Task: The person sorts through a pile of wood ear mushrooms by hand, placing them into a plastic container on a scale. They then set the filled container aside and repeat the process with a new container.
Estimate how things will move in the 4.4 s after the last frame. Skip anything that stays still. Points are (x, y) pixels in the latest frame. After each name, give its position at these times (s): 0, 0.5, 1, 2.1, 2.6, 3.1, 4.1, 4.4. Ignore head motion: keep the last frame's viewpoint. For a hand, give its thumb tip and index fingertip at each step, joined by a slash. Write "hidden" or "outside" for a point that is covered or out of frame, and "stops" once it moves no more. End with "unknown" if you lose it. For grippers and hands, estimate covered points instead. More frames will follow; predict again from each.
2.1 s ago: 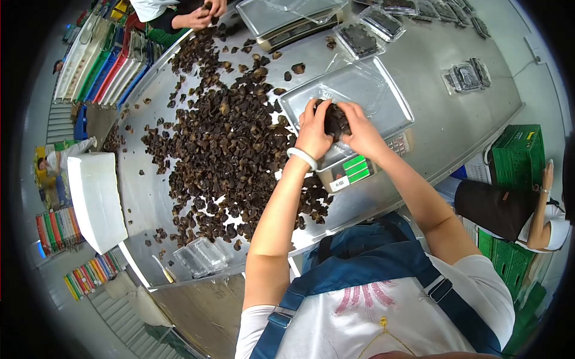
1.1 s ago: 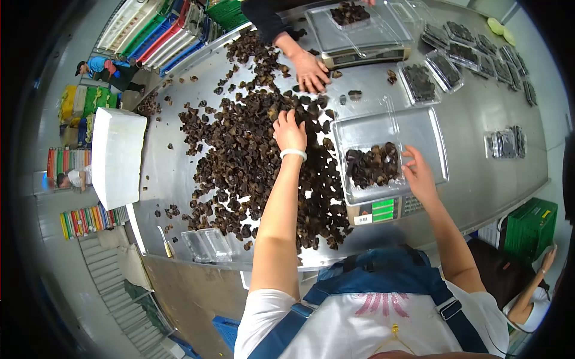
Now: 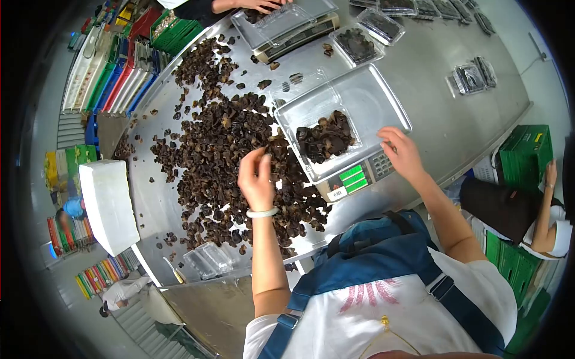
wood ear mushroom piece: hidden (356, 135) (349, 190) (345, 133) (345, 138) hidden hidden hidden
left hand: (267, 157)/(262, 150) (296, 177)/(294, 171) (342, 192)/(343, 186) (341, 142)/(337, 135) (346, 147)/(343, 144) (307, 265)/(306, 260) (282, 188)/(275, 180) (277, 169)/(275, 160)
right hand: (384, 145)/(380, 136) (357, 139)/(354, 132) (356, 190)/(353, 181) (353, 129)/(352, 125) (350, 135)/(348, 132) (312, 191)/(305, 188) (358, 147)/(356, 141) (373, 161)/(371, 155)

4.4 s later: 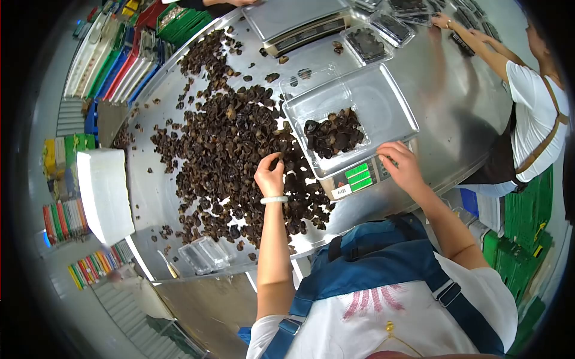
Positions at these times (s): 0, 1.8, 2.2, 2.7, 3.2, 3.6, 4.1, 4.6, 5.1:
clear plastic clamshell container: (205, 255) (197, 271) (204, 263) (194, 279) (322, 120) (321, 121) (340, 115) stops
left hand: (282, 163)/(280, 154) (219, 242)/(208, 247) (224, 256)/(223, 256) (219, 266)/(220, 269) (303, 277)/(274, 275) (340, 285)/(313, 283) (344, 277)/(330, 272) (268, 240)/(244, 241) (283, 237)/(265, 221)
right hand: (381, 158)/(380, 153) (431, 109)/(425, 102) (292, 210)/(286, 206) (218, 271)/(202, 279) (331, 126)/(319, 120) (327, 157)/(314, 155) (359, 237)/(352, 237) (317, 229)/(298, 217) (290, 228)/(272, 226)

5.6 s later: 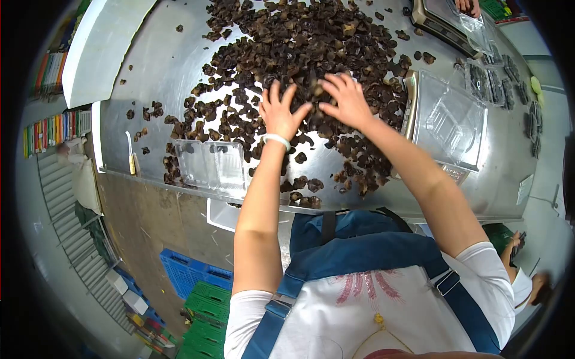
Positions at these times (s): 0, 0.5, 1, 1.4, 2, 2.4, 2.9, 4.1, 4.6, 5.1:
handful of wood ear mushrooms: hidden hidden (326, 158) (429, 145) (445, 125) stops
small handful of wood ear mushrooms: hidden hidden hidden hidden hidden (350, 14) (360, 25) (367, 155) (395, 108) hidden
left hand: (309, 108)/(293, 89) (313, 168)/(301, 133) (329, 170)/(326, 140) (433, 158)/(448, 133) (418, 77)/(421, 61) (359, 34)/(353, 14) (366, 31)/(361, 18) (370, 134)/(373, 138) (396, 112)/(398, 102) (463, 92)/(458, 74)
right hand: (323, 107)/(323, 84) (342, 156)/(339, 126) (335, 169)/(330, 145) (438, 160)/(448, 138) (469, 139)/(477, 122) (400, 54)/(390, 33) (418, 49)/(416, 40) (432, 186)/(435, 177) (446, 147)/(447, 141) (502, 145)/(506, 139)

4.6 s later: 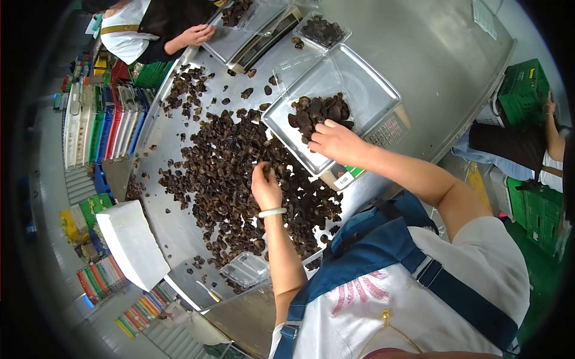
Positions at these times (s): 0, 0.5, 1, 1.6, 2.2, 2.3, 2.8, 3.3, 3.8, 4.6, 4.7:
clear plastic clamshell container: (314, 106) (314, 106) (314, 106) (326, 122) (351, 102) (379, 60) (446, 21) stops
clear plastic clamshell container: (245, 270) (245, 270) (245, 270) (245, 270) (245, 270) (245, 270) (230, 258) (244, 215) (324, 108) (323, 101) (323, 101)
clear plastic clamshell container: hidden hidden hidden hidden hidden hidden hidden (249, 211) (235, 237) (239, 245) (241, 242)
handful of wood ear mushrooms: (319, 115) (319, 115) (319, 115) (326, 122) (351, 102) (380, 59) (446, 21) stops
left hand: (271, 172)/(265, 166) (265, 118)/(254, 108) (259, 151)/(249, 144) (302, 133)/(286, 125) (283, 178)/(266, 168) (255, 211)/(236, 210) (257, 260)/(256, 261) (267, 240)/(243, 238) (244, 259)/(235, 258) (255, 304)/(253, 305) (260, 307)/(256, 310)
right hand: (320, 150)/(315, 146) (340, 89)/(342, 71) (308, 131)/(299, 118) (363, 116)/(365, 106) (374, 121)/(372, 111) (402, 91)/(399, 83) (297, 215)/(284, 213) (271, 224)/(266, 224) (336, 138)/(328, 129) (265, 246)/(260, 240) (263, 241)/(261, 233)

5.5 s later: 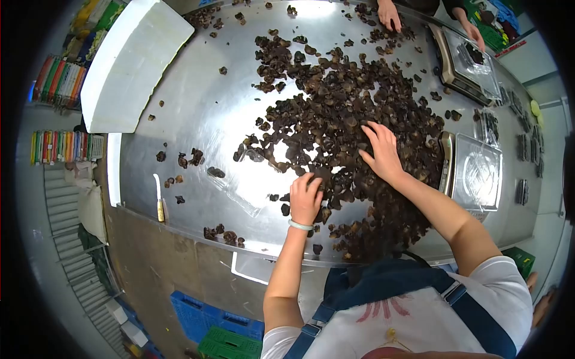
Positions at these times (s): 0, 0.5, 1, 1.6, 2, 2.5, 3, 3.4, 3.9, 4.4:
handful of wood ear mushrooms: hidden hidden hidden (367, 211) (367, 203) (473, 196) (486, 183) stops
left hand: (316, 188)/(315, 177) (312, 123)/(303, 109) (345, 197)/(345, 181) (361, 227)/(367, 197) (365, 218)/(368, 185) (469, 208)/(482, 181) (481, 188)/(496, 166) (480, 189)/(494, 164) (437, 189)/(436, 171) (468, 187)/(470, 172)
right hand: (359, 153)/(357, 128) (337, 129)/(333, 109) (377, 192)/(371, 177) (377, 221)/(373, 201) (375, 214)/(373, 188) (476, 208)/(487, 186) (488, 201)/(499, 185) (494, 200)/(501, 190) (508, 202)/(509, 197) (482, 205)/(484, 197)

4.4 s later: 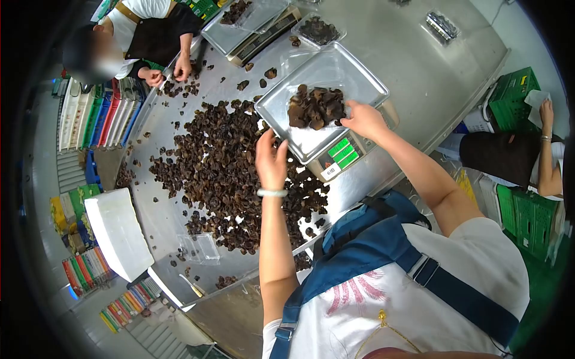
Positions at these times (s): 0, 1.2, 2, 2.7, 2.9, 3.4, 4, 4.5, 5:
clear plastic clamshell container: (315, 97) (324, 116) (431, 35) stops
clear plastic clamshell container: (199, 247) hidden (200, 248) (310, 99) (316, 94) stops
handful of wood ear mushrooms: (316, 108) (322, 115) (431, 35) stops
left hand: (282, 144)/(270, 131) (300, 147)/(294, 141) (220, 254)/(213, 251) (218, 224)/(208, 228) (237, 229)/(228, 231) (273, 225)/(261, 213) (236, 197)/(224, 193) (235, 212)/(222, 207) (273, 224)/(261, 218)
right hand: (344, 120)/(349, 105) (349, 117)/(348, 111) (377, 87)/(371, 80) (312, 130)/(307, 126) (297, 146)/(282, 132) (281, 215)/(258, 211) (239, 195)/(229, 186) (255, 200)/(243, 193) (279, 217)/(262, 214)

